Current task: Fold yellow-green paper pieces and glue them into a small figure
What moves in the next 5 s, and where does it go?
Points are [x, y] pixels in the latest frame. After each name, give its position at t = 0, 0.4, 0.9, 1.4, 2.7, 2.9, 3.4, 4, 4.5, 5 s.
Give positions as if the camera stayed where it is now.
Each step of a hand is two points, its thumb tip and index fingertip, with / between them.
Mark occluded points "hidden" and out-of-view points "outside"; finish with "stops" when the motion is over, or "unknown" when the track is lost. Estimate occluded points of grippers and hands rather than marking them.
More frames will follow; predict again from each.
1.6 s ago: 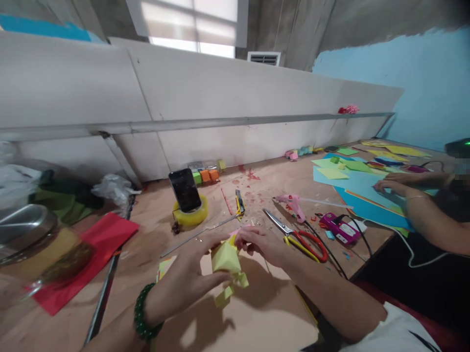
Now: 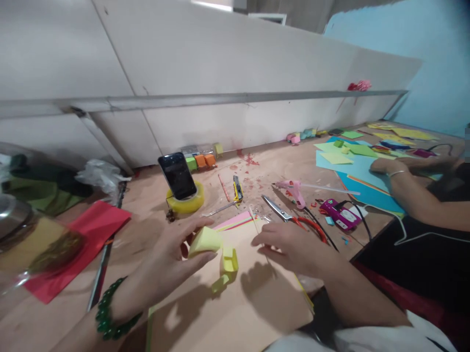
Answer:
folded yellow-green paper figure: [214, 246] [221, 256] [224, 259] [226, 261] [230, 263] [231, 263] [231, 264] [231, 261] stops
thin wooden stick: [261, 240] [266, 245] [261, 233] [269, 237] [268, 243] [268, 244] [262, 243] [263, 241] [264, 247] [320, 241]
left hand: [213, 247]/[215, 225] [221, 259]/[226, 244] [215, 261]/[225, 246] [214, 267]/[227, 252] [220, 268]/[233, 250] [219, 270]/[234, 248] [219, 270]/[233, 249] [223, 266]/[234, 254] [224, 267]/[235, 254] [221, 263]/[231, 242]
right hand: [259, 248]/[250, 248] [271, 246]/[262, 248] [271, 246]/[266, 250] [262, 249]/[259, 254] unknown

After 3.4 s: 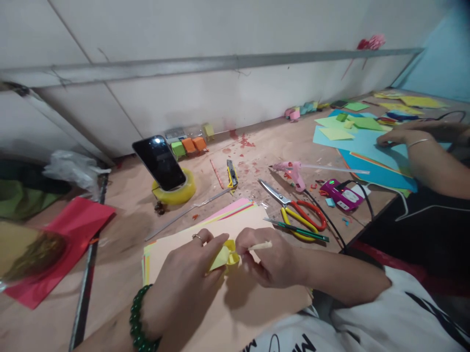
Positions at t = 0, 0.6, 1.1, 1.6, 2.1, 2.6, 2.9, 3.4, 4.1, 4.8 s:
folded yellow-green paper figure: [225, 256] [226, 253] [226, 253] [222, 252] [215, 235] [217, 239] [218, 240] [221, 238] stops
thin wooden stick: [256, 247] [255, 244] [257, 250] [329, 241] hidden hidden hidden hidden hidden hidden
left hand: [213, 264]/[228, 241] [217, 260]/[229, 246] [218, 261]/[230, 246] [214, 258]/[225, 234] [219, 240]/[219, 222] [201, 222]/[218, 230] [208, 234]/[219, 213] [214, 242]/[227, 229] stops
right hand: [248, 254]/[240, 260] [249, 253]/[243, 258] [250, 256]/[243, 263] [276, 235]/[271, 240] [233, 254]/[230, 222] [234, 252]/[225, 233] [233, 252]/[226, 230] [240, 248]/[228, 225] [241, 245]/[229, 221] [240, 244]/[228, 222]

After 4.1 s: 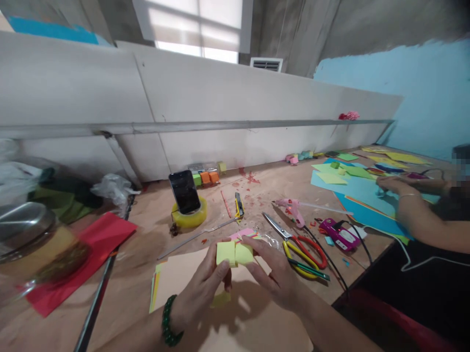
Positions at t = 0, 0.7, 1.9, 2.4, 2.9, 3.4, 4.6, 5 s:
left hand: [230, 256]/[235, 246] [230, 258]/[235, 247] [230, 256]/[233, 232] [232, 259]/[234, 232] [235, 260]/[236, 236] [233, 259]/[232, 231] [236, 266]/[235, 237] [236, 267]/[231, 233]
right hand: [250, 264]/[241, 241] [248, 262]/[239, 242] [248, 262]/[239, 243] [245, 262]/[239, 242] [245, 260]/[239, 243] [244, 263]/[240, 243] [245, 273]/[240, 251] [245, 275]/[239, 255]

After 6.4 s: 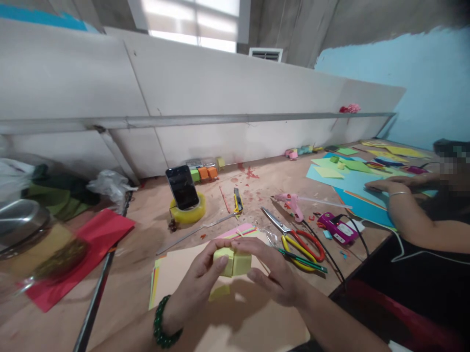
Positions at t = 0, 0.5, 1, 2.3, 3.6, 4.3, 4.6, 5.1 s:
right hand: [248, 274]/[235, 250] [246, 263]/[235, 256] [245, 263]/[235, 260] [245, 262]/[236, 261] [241, 261]/[234, 245] stops

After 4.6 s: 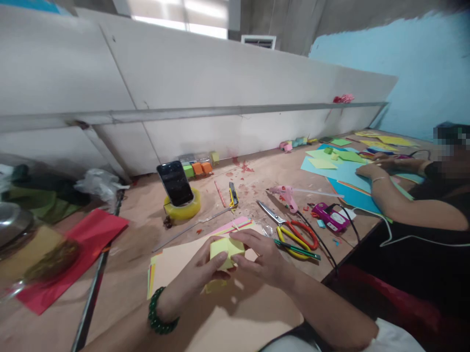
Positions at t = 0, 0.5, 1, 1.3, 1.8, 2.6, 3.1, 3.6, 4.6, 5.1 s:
left hand: [231, 250]/[233, 241] [229, 250]/[231, 242] [227, 248]/[227, 232] [230, 253]/[228, 234] [231, 252]/[231, 239] [221, 236]/[229, 246] [230, 247]/[232, 240] [224, 239]/[225, 234] [226, 243]/[229, 239] [226, 243]/[226, 241]
right hand: [235, 256]/[228, 238] [233, 256]/[227, 238] [237, 255]/[228, 228] [235, 258]/[227, 233] [234, 262]/[229, 238] [234, 267]/[225, 243] [235, 252]/[230, 234] [231, 255]/[226, 237] [232, 260]/[227, 239] [230, 264]/[225, 241]

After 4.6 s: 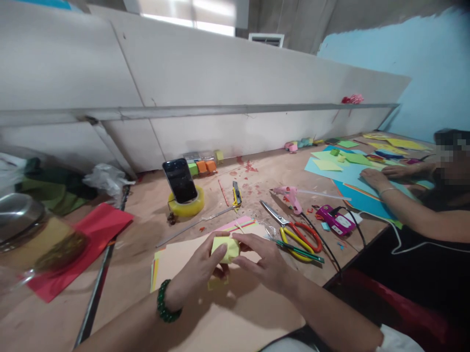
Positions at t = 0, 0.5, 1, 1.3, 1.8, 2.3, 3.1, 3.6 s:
folded yellow-green paper figure: [225, 248] [224, 249] [226, 256] [228, 258] [221, 246] [223, 249] [223, 249] [230, 259]
left hand: [230, 241]/[232, 237] [230, 241]/[230, 239] [228, 237]/[235, 245] [229, 238]/[235, 253] [217, 226]/[227, 246] [218, 229]/[231, 248] [219, 231]/[231, 249] [226, 241]/[235, 250]
right hand: [236, 258]/[230, 237] [233, 263]/[229, 239] [236, 261]/[227, 246] [238, 258]/[230, 245] [234, 261]/[233, 254] [238, 253]/[236, 260] [239, 258]/[231, 258] [241, 259]/[234, 247]

